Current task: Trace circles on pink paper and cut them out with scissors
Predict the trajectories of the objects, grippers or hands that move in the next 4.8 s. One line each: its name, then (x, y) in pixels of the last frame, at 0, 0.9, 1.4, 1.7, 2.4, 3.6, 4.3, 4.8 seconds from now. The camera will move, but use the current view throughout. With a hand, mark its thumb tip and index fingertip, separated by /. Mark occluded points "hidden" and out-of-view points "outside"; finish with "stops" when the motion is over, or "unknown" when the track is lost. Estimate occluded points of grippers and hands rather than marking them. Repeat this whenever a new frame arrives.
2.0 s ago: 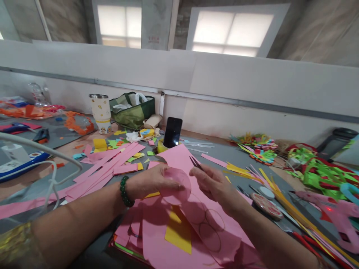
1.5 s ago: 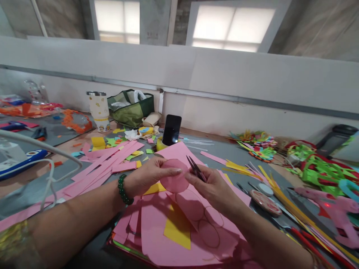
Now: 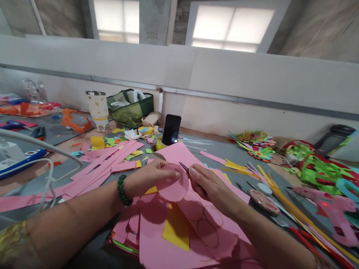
small dark scissors: (186, 168) (184, 172) (183, 172) (203, 160) (188, 182) (209, 158) (206, 159) (195, 175)
pink paper sheet with traced circles: (201, 205) (201, 206) (200, 206) (196, 192) (197, 178) (203, 178) (202, 180) (199, 198)
pink paper circle: (173, 182) (172, 186) (173, 186) (160, 153) (156, 164) (173, 169) (167, 178) (175, 189)
left hand: (183, 175)/(183, 179) (183, 180)/(184, 184) (184, 180)/(182, 185) (163, 148)/(162, 153) (153, 162)/(158, 153) (172, 156)/(166, 168) (176, 167)/(173, 165) (187, 171)/(181, 178)
right hand: (188, 167)/(196, 183) (185, 169)/(193, 186) (185, 170)/(191, 185) (192, 164)/(199, 173) (192, 199)/(194, 196) (204, 164)/(209, 170) (204, 167)/(204, 164) (185, 187)/(184, 171)

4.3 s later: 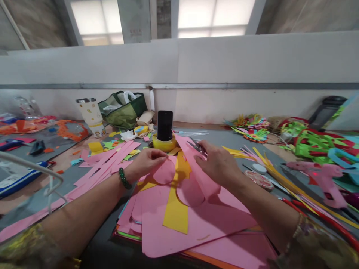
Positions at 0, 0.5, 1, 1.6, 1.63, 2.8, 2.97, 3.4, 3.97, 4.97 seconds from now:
small dark scissors: (199, 147) (188, 164) (203, 159) (181, 162) (179, 168) (191, 193) (237, 140) (187, 164) (185, 172) (187, 172)
pink paper sheet with traced circles: (197, 167) (193, 184) (189, 159) (194, 154) (194, 154) (165, 153) (165, 141) (142, 131) hidden (146, 138)
pink paper circle: (164, 170) (171, 179) (201, 192) hidden hidden hidden (183, 192) stops
left hand: (170, 159)/(169, 157) (180, 161)/(176, 168) (175, 171)/(165, 186) (160, 155)/(154, 160) (158, 157)/(151, 161) (168, 160)/(173, 166) (169, 150)/(172, 152) (165, 144)/(165, 151) unknown
right hand: (198, 156)/(197, 153) (180, 176)/(178, 162) (203, 183)/(195, 168) (175, 178)/(181, 163) (176, 181)/(180, 165) (183, 179)/(181, 179) (214, 139)/(212, 144) (184, 152)/(179, 163) (183, 153)/(177, 167) (182, 152)/(178, 169)

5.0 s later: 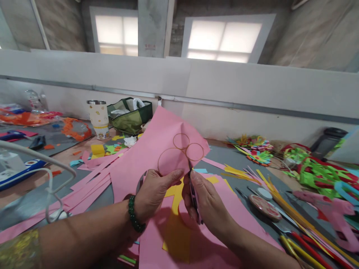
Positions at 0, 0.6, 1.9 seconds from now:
small dark scissors: (194, 191) (196, 192) (201, 188)
pink paper sheet with traced circles: (154, 149) (155, 150) (159, 157)
left hand: (185, 171)/(185, 176) (185, 173)/(184, 180) (187, 177)/(183, 185)
right hand: (191, 169)/(184, 186) (192, 170)/(186, 187) (194, 168)/(193, 192)

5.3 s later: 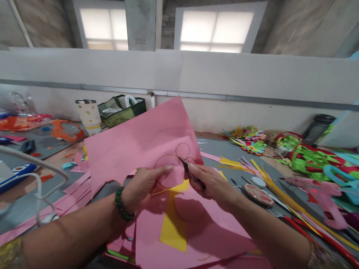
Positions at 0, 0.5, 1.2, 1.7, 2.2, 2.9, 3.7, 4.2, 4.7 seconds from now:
small dark scissors: (191, 172) (190, 173) (190, 174) (190, 176) (186, 176) (184, 180) (181, 182) (183, 180) (179, 185)
pink paper sheet with traced circles: hidden hidden (146, 142) (151, 142) (152, 140) (156, 141) (157, 139) (162, 138) (169, 139)
pink paper circle: hidden hidden (170, 179) (171, 183) (171, 188) (172, 196) (171, 203) (172, 198) (168, 202)
right hand: (187, 162)/(188, 178) (186, 162)/(187, 180) (185, 166)/(188, 183) (184, 170)/(194, 187) (184, 171)/(196, 188) (183, 177)/(190, 191) (182, 182)/(195, 198) (184, 179)/(194, 196) (182, 183)/(191, 200)

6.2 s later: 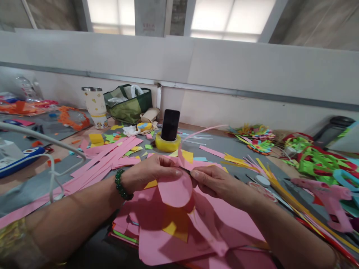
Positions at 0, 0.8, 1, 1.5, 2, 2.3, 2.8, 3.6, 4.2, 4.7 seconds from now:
small dark scissors: (188, 172) (184, 176) (188, 170) (186, 176) (184, 179) (203, 163) (202, 161) (188, 169) (187, 170) (186, 172)
pink paper sheet with traced circles: (197, 205) (202, 204) (202, 195) (209, 203) (208, 206) (205, 207) (199, 204) stops
pink paper circle: (175, 188) (174, 193) (179, 187) (177, 194) (177, 196) (179, 194) (178, 168) (172, 177) (172, 177) (170, 180)
left hand: (185, 176)/(182, 180) (184, 181)/(173, 185) (184, 176)/(171, 178) (184, 180)/(170, 182) (184, 184)/(173, 186) (188, 180)/(178, 184) (185, 160)/(185, 168) (186, 169)/(192, 173) (185, 170)/(190, 177) (185, 175)/(189, 180)
right hand: (189, 170)/(199, 189) (187, 176)/(199, 192) (189, 169)/(202, 187) (189, 176)/(202, 191) (185, 179)/(201, 192) (186, 178)/(196, 173) (185, 165)/(195, 173) (190, 163)/(193, 178) (189, 165)/(193, 180) (186, 168)/(189, 182)

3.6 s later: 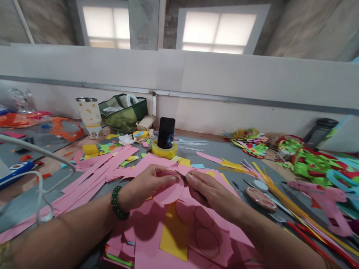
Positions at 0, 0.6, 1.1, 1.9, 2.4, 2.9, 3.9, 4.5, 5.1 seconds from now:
small dark scissors: (184, 179) (183, 180) (182, 182) (179, 184) (177, 189) (179, 179) (179, 178) (183, 178) (178, 179)
pink paper circle: (168, 188) (168, 189) (167, 192) (166, 197) (164, 201) (166, 195) (166, 197) (154, 160) (142, 151)
left hand: (182, 180)/(188, 183) (181, 181)/(187, 187) (181, 185)/(185, 191) (181, 193)/(183, 196) (179, 199)/(180, 204) (177, 192)/(182, 194) (180, 192)/(182, 200) (157, 151)/(156, 156) (144, 145)/(143, 150)
right hand: (186, 173)/(189, 189) (184, 175)/(190, 190) (182, 178)/(186, 193) (180, 181)/(187, 196) (178, 185)/(185, 199) (181, 180)/(186, 193) (183, 176)/(189, 190) (173, 186)/(175, 180) (171, 186)/(168, 180)

